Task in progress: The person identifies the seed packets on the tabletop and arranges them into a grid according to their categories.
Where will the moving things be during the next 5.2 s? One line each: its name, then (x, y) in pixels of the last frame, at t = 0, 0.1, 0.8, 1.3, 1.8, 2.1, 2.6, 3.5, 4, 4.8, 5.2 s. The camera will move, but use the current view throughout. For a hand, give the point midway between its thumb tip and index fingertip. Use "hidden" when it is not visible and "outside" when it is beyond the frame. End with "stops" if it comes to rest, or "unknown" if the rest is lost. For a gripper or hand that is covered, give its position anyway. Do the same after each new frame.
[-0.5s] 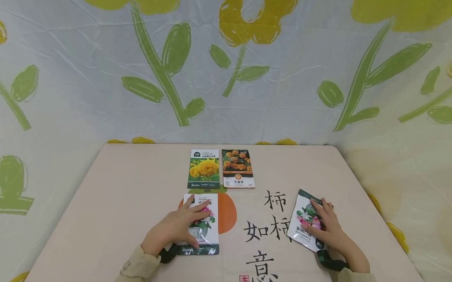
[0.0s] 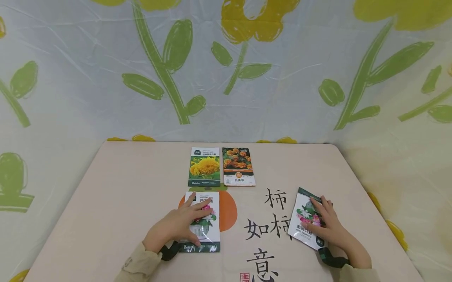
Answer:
pink lotus seed packet: (309, 219) (309, 218) (302, 216) (294, 215) (285, 218) (282, 218) (277, 221) (265, 223) stops
right hand: (314, 211) (315, 211) (306, 209) (298, 209) (288, 211) (285, 212) (278, 212) (271, 215) (272, 214) (263, 231) (263, 231)

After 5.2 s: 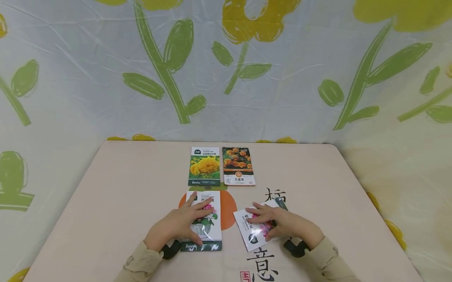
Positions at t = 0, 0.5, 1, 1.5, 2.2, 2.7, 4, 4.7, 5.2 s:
pink lotus seed packet: (263, 222) (261, 223) (256, 222) (252, 223) (253, 224) (252, 224) (247, 222) stops
right hand: (263, 230) (256, 227) (250, 222) (248, 219) (257, 229) (254, 230) (246, 224) stops

